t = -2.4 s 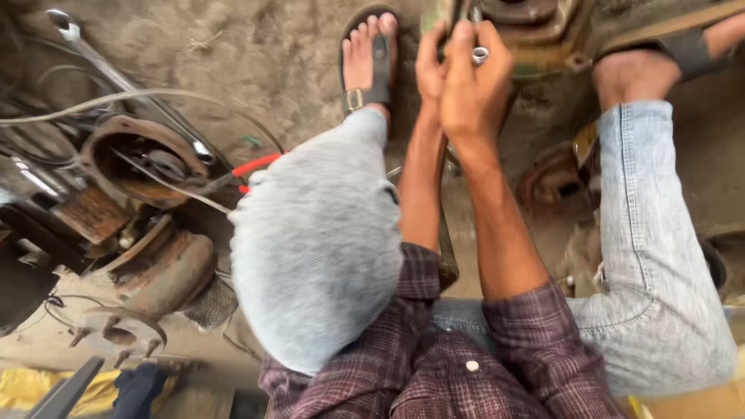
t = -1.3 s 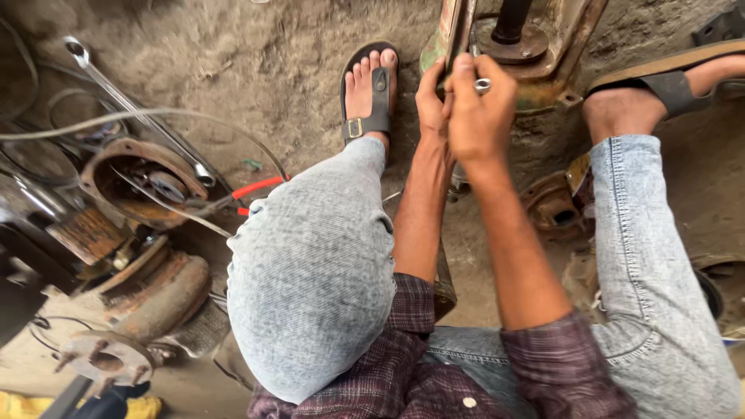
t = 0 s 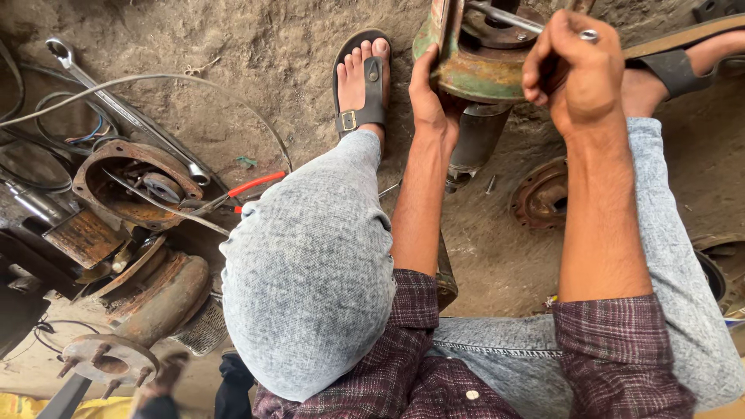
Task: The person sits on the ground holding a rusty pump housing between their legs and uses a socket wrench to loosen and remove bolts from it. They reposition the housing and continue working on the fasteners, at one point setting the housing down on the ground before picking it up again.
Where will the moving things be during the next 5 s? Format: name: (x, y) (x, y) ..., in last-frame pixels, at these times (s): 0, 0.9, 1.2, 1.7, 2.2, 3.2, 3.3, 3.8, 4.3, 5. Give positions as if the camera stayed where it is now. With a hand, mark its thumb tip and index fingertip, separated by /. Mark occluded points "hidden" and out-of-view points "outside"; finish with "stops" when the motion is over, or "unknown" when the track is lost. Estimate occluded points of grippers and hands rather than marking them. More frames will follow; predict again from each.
rusty green pump housing with rotor shaft: (489, 44) (480, 50) (487, 49) (512, 46) (478, 46) (472, 39) (478, 40) (485, 42) (484, 44) (480, 44)
small silver wrench: (530, 23) (515, 24) (530, 25) (464, 50) (519, 29) (505, 10) (524, 19) (522, 21) (505, 42) (527, 25)
right hand: (561, 14)/(546, 58) (534, 24)/(517, 64) (547, 15)/(539, 51) (452, 29)/(444, 66) (539, 20)/(526, 58) (514, 28)/(510, 44) (557, 3)/(534, 47) (551, 9)/(539, 48) (505, 46)/(497, 71) (544, 15)/(535, 54)

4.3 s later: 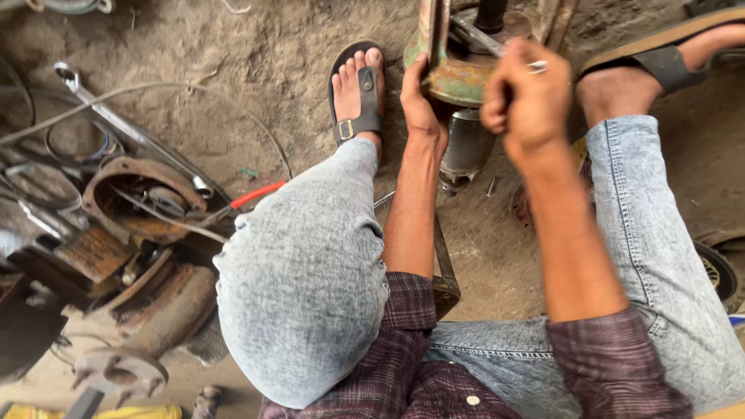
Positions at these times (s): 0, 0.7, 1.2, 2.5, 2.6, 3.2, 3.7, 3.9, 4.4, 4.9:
rusty green pump housing with rotor shaft: (477, 49) (473, 49) (495, 42) (499, 47) (513, 37) (480, 51) (491, 41) (505, 30) (477, 52) (483, 48)
small silver wrench: (496, 47) (516, 30) (454, 51) (454, 54) (468, 50) (518, 28) (453, 49) (474, 40) (508, 34) (528, 25)
left hand: (415, 55)/(437, 48) (411, 57)/(433, 50) (415, 53)/(430, 43) (417, 54)/(443, 56) (421, 52)/(446, 56) (417, 56)/(440, 49) (414, 52)/(440, 67) (415, 57)/(442, 63) (417, 57)/(444, 52) (416, 58)/(439, 50)
right hand: (495, 51)/(490, 75) (533, 19)/(526, 57) (430, 44)/(432, 70) (438, 48)/(435, 80) (457, 42)/(448, 69) (533, 21)/(534, 59) (429, 50)/(429, 84) (478, 46)/(473, 73) (523, 28)/(520, 66) (552, 14)/(551, 60)

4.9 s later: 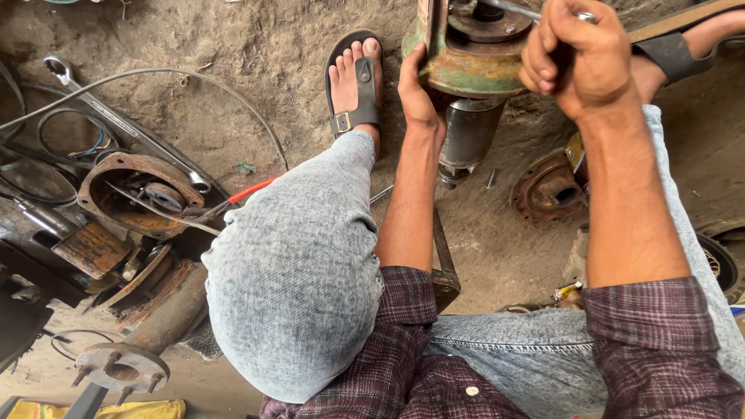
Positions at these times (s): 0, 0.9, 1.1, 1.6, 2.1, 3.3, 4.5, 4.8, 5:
rusty green pump housing with rotor shaft: (483, 37) (483, 39) (483, 40) (439, 70) (464, 39) (483, 43) (496, 22) (483, 33) (483, 38)
small silver wrench: (530, 12) (517, 21) (510, 29) (471, 33) (493, 50) (536, 24) (467, 33) (515, 28) (521, 25)
right hand: (554, 0)/(553, 48) (531, 24)/(559, 59) (531, 33)/(550, 64) (450, 21)/(456, 28) (485, 22)/(474, 28) (562, 6)/(540, 19) (473, 22)/(449, 39) (548, 11)/(517, 35) (553, 1)/(523, 29)

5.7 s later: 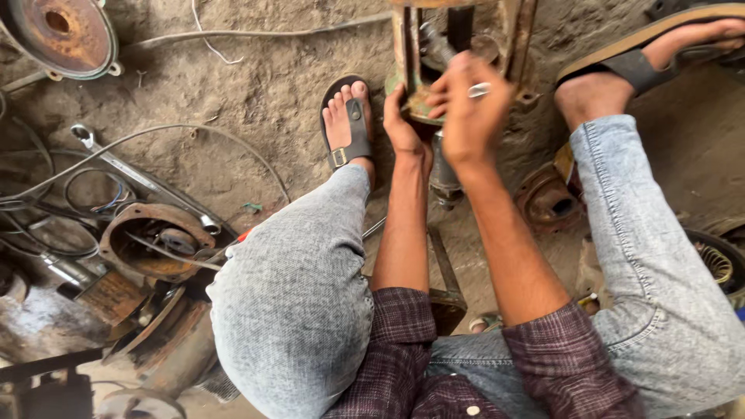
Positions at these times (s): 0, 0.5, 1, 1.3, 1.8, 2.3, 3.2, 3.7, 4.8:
rusty green pump housing with rotor shaft: (477, 49) (458, 72) (429, 55) (424, 67) (449, 76) (461, 73) (448, 69) (440, 73) (382, 27)
small silver wrench: (453, 61) (485, 55) (403, 76) (455, 73) (470, 61) (428, 85) (413, 82) (463, 61) (381, 29)
left hand: (400, 84)/(421, 79) (396, 87)/(416, 79) (365, 79)/(380, 90) (372, 90)/(388, 86) (387, 91)/(406, 83) (390, 92)/(409, 86) (378, 84)/(395, 75) (379, 87)/(399, 80) (328, 63)/(347, 62)
right hand: (464, 58)/(447, 86) (508, 39)/(496, 69) (395, 69)/(396, 91) (450, 47)/(437, 81) (494, 43)/(480, 75) (412, 79)/(417, 107) (399, 76)/(400, 101) (477, 39)/(465, 78) (372, 15)/(369, 47)

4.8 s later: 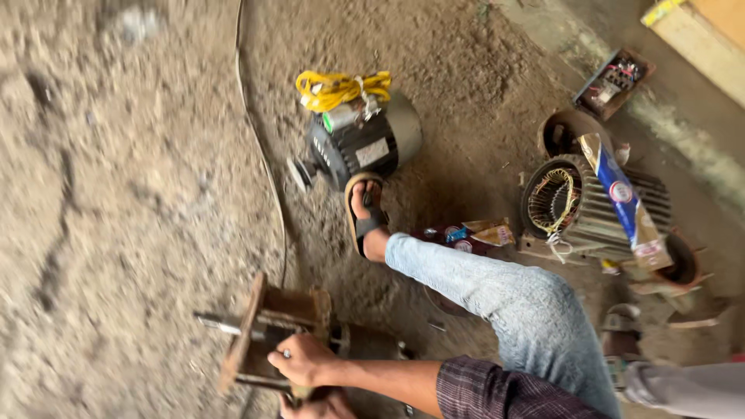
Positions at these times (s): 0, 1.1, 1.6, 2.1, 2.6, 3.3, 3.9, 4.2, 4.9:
rusty green pump housing with rotor shaft: (297, 332) (305, 328) (331, 310) (346, 313) (346, 311) (353, 305) (352, 300) (346, 322) (360, 291)
small silver wrench: (283, 353) (307, 315) (328, 305) (336, 308) hidden hidden (319, 354) (319, 357) (320, 364)
left hand: (292, 390)/(302, 371) (295, 370)/(305, 345) (327, 356)/(318, 348) (329, 351)/(334, 332) (324, 357)/(324, 339) (335, 347)/(338, 328) (323, 363)/(330, 355) (324, 364)/(327, 346) (329, 353)/(323, 342)
right hand: (270, 357)/(289, 365) (302, 318)/(316, 329) (331, 298)/(345, 304) (328, 299)/(350, 311) (336, 284)/(342, 293) (340, 258)/(355, 272) (299, 364)/(320, 374) (334, 296)/(345, 309) (292, 367)/(316, 369)

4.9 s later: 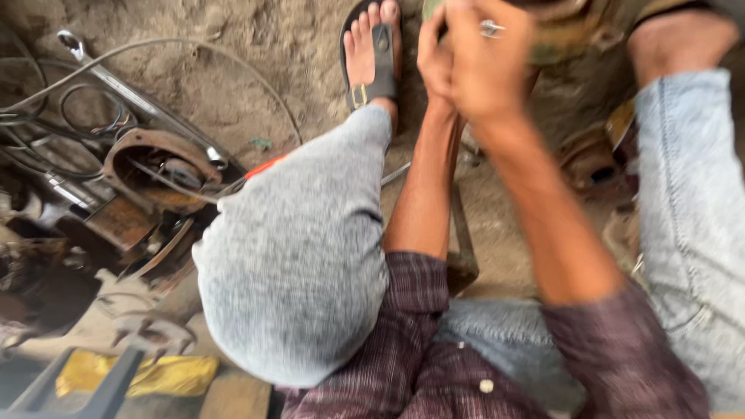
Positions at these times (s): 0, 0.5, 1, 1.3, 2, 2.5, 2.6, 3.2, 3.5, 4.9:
rusty green pump housing with rotor shaft: (553, 17) (499, 18) (509, 21) (550, 35) (508, 25) (587, 25) (558, 15) (505, 19) (500, 14) (494, 90)
small silver wrench: (484, 23) (485, 30) (486, 36) (486, 39) (499, 33) (510, 27) (489, 15) (533, 6) (552, 2) hidden
left hand: (444, 13)/outside (428, 7)/outside (437, 16)/(464, 7) (445, 7)/(459, 3) (435, 16)/(458, 7) (441, 9)/(462, 4) (442, 3)/outside (433, 11)/(456, 2) (441, 9)/(463, 1) (433, 29)/(457, 28)
right hand: outside/(470, 19) outside/(578, 20) outside/(607, 26) outside/(470, 45) outside/(600, 26) outside/(491, 42) outside/(455, 38) outside/(622, 14) outside/(571, 29) unknown

